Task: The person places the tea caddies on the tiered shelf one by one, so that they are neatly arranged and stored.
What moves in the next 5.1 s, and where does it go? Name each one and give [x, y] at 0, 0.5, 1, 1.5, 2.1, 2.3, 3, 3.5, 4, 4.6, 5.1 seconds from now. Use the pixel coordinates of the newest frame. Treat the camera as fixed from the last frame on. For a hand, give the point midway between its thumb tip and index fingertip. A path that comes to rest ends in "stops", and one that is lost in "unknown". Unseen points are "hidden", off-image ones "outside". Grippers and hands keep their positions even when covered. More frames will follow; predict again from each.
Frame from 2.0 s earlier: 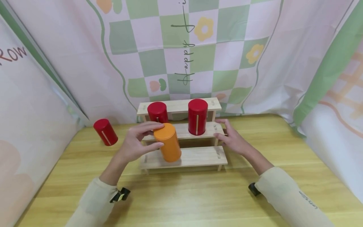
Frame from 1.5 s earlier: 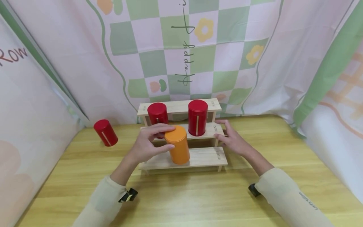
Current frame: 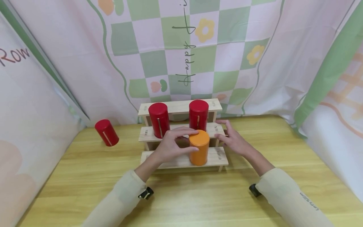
left hand: [206, 140] [208, 141] [208, 141] [209, 140] [209, 139] [207, 139] [188, 138] [168, 136] [148, 131] [132, 127] [119, 125]

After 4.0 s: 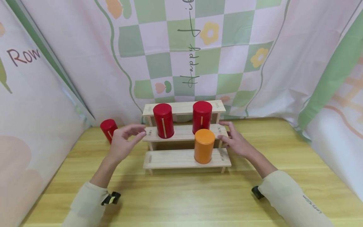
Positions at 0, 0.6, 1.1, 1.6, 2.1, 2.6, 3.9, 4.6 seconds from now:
red tea caddy: [111, 132] [111, 132] [111, 132] [111, 132] [113, 133] [112, 133] [110, 131] [114, 125]
left hand: [152, 131] [136, 127] [124, 125] [117, 124] [113, 122] [117, 125] [114, 121] [117, 116]

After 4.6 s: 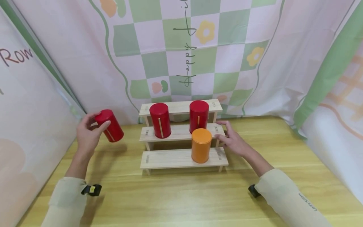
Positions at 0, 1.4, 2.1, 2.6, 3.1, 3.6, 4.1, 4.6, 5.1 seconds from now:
red tea caddy: [109, 125] [124, 132] [132, 136] [143, 141] [148, 142] [154, 145] [159, 147] stops
left hand: [113, 117] [126, 122] [133, 126] [144, 131] [150, 133] [157, 137] [162, 140] [165, 142] [167, 142]

